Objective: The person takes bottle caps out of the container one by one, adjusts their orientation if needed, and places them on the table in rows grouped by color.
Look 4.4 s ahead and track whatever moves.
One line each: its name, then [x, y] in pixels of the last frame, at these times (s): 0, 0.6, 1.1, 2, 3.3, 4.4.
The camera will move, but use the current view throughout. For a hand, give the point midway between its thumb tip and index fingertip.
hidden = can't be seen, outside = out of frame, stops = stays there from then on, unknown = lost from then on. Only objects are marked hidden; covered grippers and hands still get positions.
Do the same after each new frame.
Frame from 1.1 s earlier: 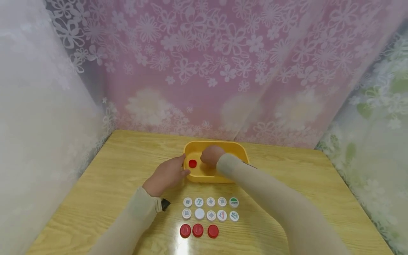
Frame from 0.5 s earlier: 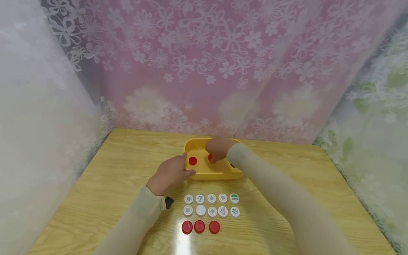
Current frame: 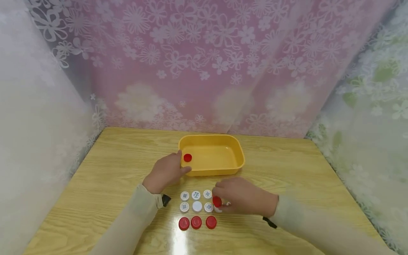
red bottle cap: [217, 202] [222, 220] stops
red bottle cap: [187, 157] [187, 157] [187, 157] [187, 157] [195, 156] [242, 221]
right hand: [223, 203] [229, 226] [229, 224] [202, 150] [199, 158] [244, 222]

